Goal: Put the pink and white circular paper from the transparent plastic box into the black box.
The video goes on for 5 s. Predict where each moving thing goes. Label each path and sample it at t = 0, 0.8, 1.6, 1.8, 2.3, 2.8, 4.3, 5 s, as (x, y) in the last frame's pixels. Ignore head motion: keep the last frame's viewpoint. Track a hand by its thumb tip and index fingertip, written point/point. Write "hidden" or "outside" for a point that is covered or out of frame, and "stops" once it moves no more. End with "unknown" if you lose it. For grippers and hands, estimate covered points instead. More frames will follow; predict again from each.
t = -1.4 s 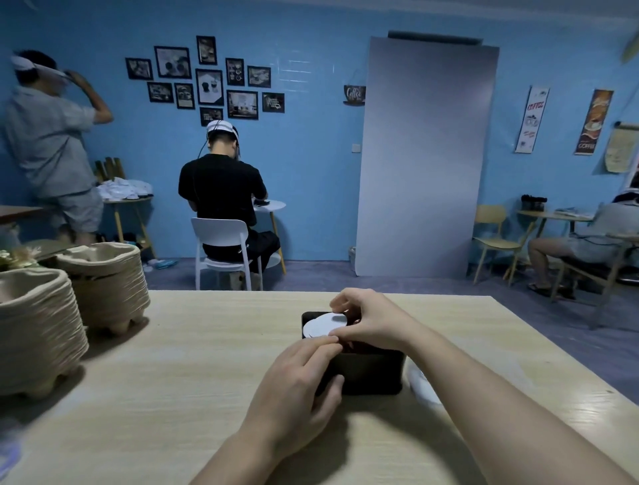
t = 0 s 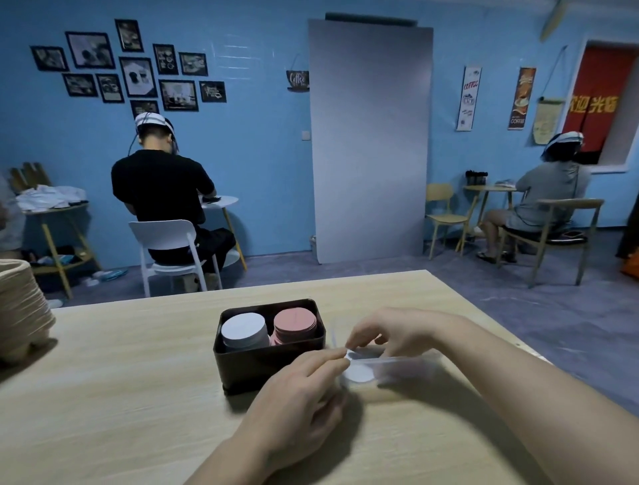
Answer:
white paper circle: (357, 369) (360, 323) (239, 321) (237, 326) stops
pink paper circle: (404, 368) (404, 368) (404, 368) (404, 368) (404, 368) (404, 368) (403, 348) (357, 313)
left hand: (339, 398)/(350, 360) (332, 394)/(343, 358) (237, 387)/(245, 356) (237, 387)/(245, 357) (271, 374)/(278, 355) (383, 349)/(390, 344) (401, 348)/(399, 337) (354, 331)/(352, 300)
right hand: (372, 367)/(348, 347) (375, 333)/(362, 308) (240, 333)/(248, 306) (239, 336)/(247, 313) (342, 313)/(342, 311) (418, 394)/(414, 345) (430, 396)/(427, 338) (388, 394)/(382, 339)

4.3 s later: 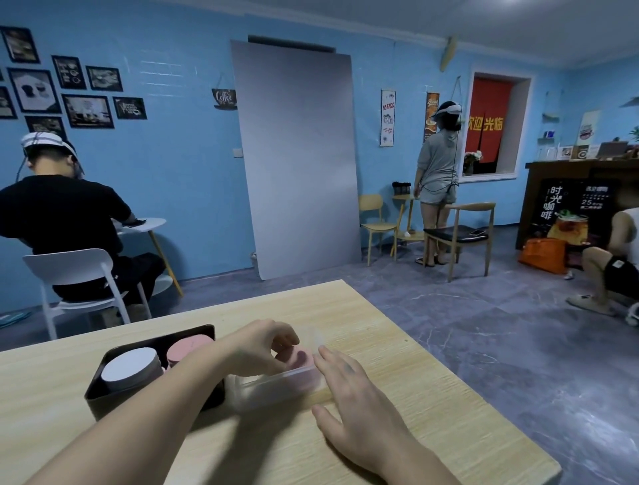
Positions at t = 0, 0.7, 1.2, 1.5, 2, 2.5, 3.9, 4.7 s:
pink paper circle: (297, 361) (242, 334) (139, 348) (127, 361) (127, 362) (127, 364) hidden hidden
pink paper circle: hidden hidden (297, 377) (297, 377) (297, 377) (297, 377) (239, 330) (182, 348)
left hand: (295, 361)/(296, 350) (240, 352)/(241, 321) (144, 361)/(135, 334) (132, 367)/(116, 362) (179, 350)/(176, 333) (272, 357)/(276, 347) (248, 335)/(244, 318) (183, 353)/(180, 357)
right hand: (313, 403)/(312, 348) (269, 410)/(270, 356) (225, 418)/(230, 374) (224, 418)/(230, 376) (239, 414)/(242, 371) (306, 402)/(306, 364) (262, 402)/(266, 355) (234, 405)/(241, 366)

